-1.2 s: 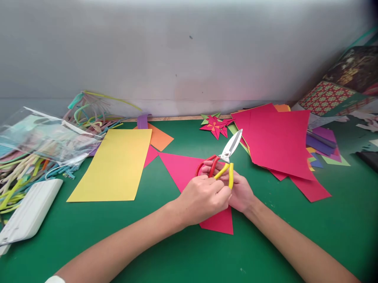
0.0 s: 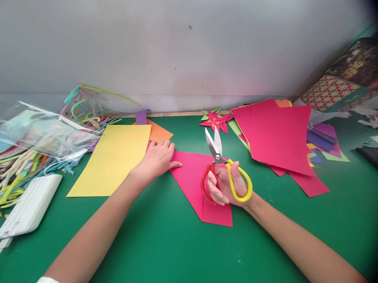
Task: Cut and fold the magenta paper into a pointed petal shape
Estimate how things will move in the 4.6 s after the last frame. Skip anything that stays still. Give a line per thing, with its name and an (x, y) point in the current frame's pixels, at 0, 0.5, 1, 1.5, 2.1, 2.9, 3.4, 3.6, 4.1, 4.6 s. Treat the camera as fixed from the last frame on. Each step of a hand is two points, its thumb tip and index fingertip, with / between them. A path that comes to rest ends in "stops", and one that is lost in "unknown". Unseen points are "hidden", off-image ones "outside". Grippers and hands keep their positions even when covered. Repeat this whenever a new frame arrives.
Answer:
scissors with red and yellow handles: (219, 159) (215, 156) (216, 155) (217, 155) (224, 152) (221, 152) (232, 150) (243, 148) (237, 148) (241, 147)
pointed magenta paper piece: (197, 179) (198, 178) (201, 177) (200, 180) (202, 179) (194, 165) (200, 167) (197, 150) (187, 136) (192, 144)
left hand: (181, 164)/(170, 153) (181, 162)/(171, 151) (177, 148)/(169, 153) (156, 128)/(176, 133) (176, 165)/(175, 166) (180, 142)/(176, 146) (197, 186)/(190, 187) (194, 170)/(190, 170) (195, 157)/(190, 167) (202, 168)/(189, 173)
right hand: (237, 158)/(217, 183) (226, 155)/(217, 178) (224, 154)/(216, 176) (226, 154)/(217, 175) (232, 151)/(221, 171) (212, 162)/(212, 172) (221, 160)/(220, 168) (230, 158)/(228, 167) (222, 155)/(231, 159) (222, 156)/(233, 159)

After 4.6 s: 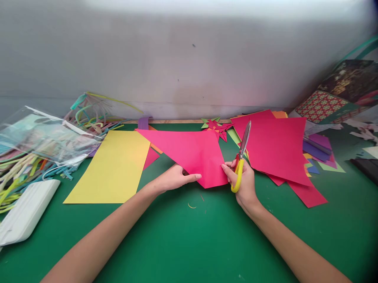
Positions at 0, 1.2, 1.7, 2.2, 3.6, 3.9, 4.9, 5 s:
scissors with red and yellow handles: (240, 156) (209, 179) (205, 183) stops
pointed magenta paper piece: (194, 153) (169, 106) (167, 106) (175, 111) stops
left hand: (202, 176)/(189, 180) (186, 133)/(185, 142) (190, 141)/(188, 151) (195, 145)/(191, 157) stops
right hand: (222, 164)/(233, 168) (209, 187)/(200, 195) (203, 191)/(197, 200) (204, 189)/(199, 199) (205, 190)/(202, 200) (204, 191)/(203, 201) stops

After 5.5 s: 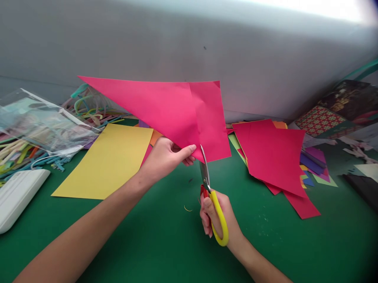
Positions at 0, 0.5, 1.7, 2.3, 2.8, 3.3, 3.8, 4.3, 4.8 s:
scissors with red and yellow handles: (207, 186) (206, 186) (212, 185) (212, 185) (212, 186) (213, 186) (214, 187) stops
pointed magenta paper piece: (180, 113) (181, 117) (201, 144) (201, 144) (201, 145) (200, 145) (201, 145) stops
left hand: (199, 147)/(196, 157) (199, 148)/(195, 156) (210, 161)/(204, 173) (209, 161)/(204, 172) (209, 161)/(204, 173) (210, 161)/(205, 173) (210, 162)/(207, 171) (211, 167)/(208, 178) (214, 167)/(210, 177)
right hand: (201, 197)/(203, 208) (201, 196)/(202, 207) (212, 191)/(200, 200) (211, 193)/(198, 199) (212, 193)/(202, 202) (211, 193)/(201, 204) unknown

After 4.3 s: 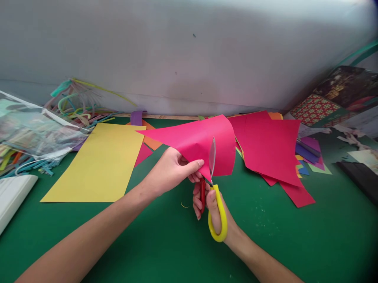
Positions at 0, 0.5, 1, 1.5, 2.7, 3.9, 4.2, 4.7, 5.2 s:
pointed magenta paper piece: (197, 141) (198, 141) (198, 141) (198, 141) (206, 147) (196, 139) (198, 140) stops
left hand: (207, 163)/(203, 174) (209, 163)/(206, 173) (209, 163)/(205, 173) (208, 165)/(205, 173) (199, 144)/(196, 167) (198, 150)/(189, 158) (199, 152)/(192, 158) (202, 155)/(194, 163) (202, 154)/(194, 161)
right hand: (211, 189)/(195, 196) (211, 188)/(196, 196) (211, 188)/(197, 197) (210, 188)/(199, 198) (207, 189)/(200, 200) (204, 193)/(195, 201) stops

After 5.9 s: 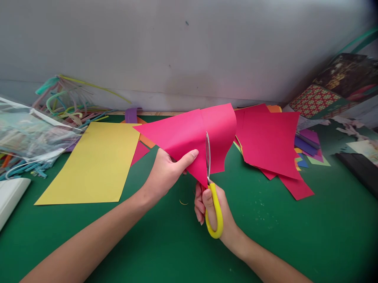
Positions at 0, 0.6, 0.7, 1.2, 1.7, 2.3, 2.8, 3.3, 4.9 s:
left hand: (199, 151)/(192, 158) (206, 158)/(203, 159) (207, 158)/(204, 158) (207, 158)/(204, 158) (206, 158)/(204, 158) (206, 158)/(204, 157) (206, 157)/(202, 158) (176, 132)/(187, 138) (195, 152)/(187, 149)
right hand: (203, 189)/(197, 196) (211, 183)/(197, 193) (210, 183)/(197, 193) (211, 183)/(200, 195) (210, 183)/(201, 197) (209, 184)/(200, 196) (208, 184)/(201, 197) (206, 187)/(201, 198) unknown

